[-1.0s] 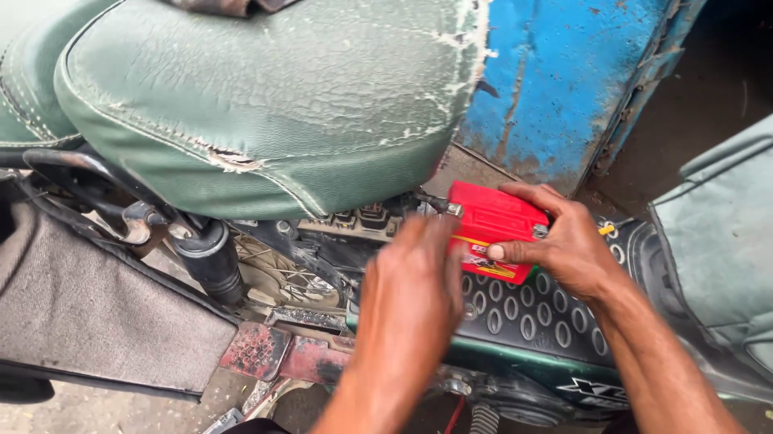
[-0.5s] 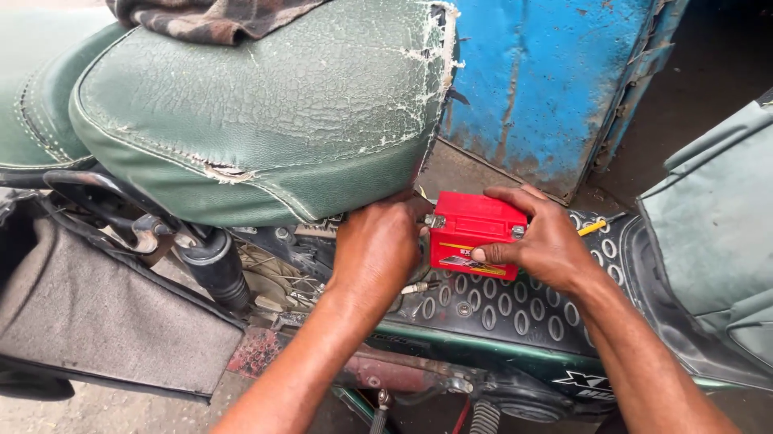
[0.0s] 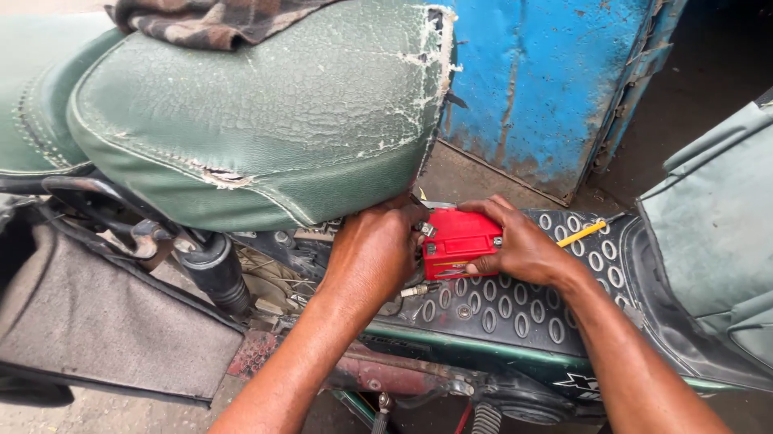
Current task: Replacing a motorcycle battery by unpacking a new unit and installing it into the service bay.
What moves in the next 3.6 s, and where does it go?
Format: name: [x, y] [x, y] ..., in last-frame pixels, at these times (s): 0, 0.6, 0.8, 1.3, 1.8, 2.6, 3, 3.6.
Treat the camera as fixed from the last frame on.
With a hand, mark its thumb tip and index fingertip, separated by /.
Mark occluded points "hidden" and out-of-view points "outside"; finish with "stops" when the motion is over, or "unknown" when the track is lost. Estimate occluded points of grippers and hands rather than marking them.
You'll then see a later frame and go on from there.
green screwdriver handle: hidden [522, 264] [542, 256] [608, 273] [597, 350] [541, 361] [510, 382] [545, 381]
yellow screwdriver shaft: [581, 234] [581, 234] [565, 265] [525, 340] [411, 316] [403, 321] [412, 327] [474, 329]
left hand: [420, 240]/[427, 219] [463, 317]/[464, 305] [475, 336]/[473, 301] [507, 349]/[521, 344] [391, 315]/[393, 303] [383, 319]/[383, 312] [394, 318]/[396, 315] [456, 327]/[460, 318]
right hand: [465, 277]/[458, 209] [529, 282]/[524, 252] [535, 274]/[530, 245] [568, 318]/[579, 277] [588, 355]/[617, 318] [551, 369]/[574, 350] [503, 397]/[506, 380] [540, 390]/[529, 362]

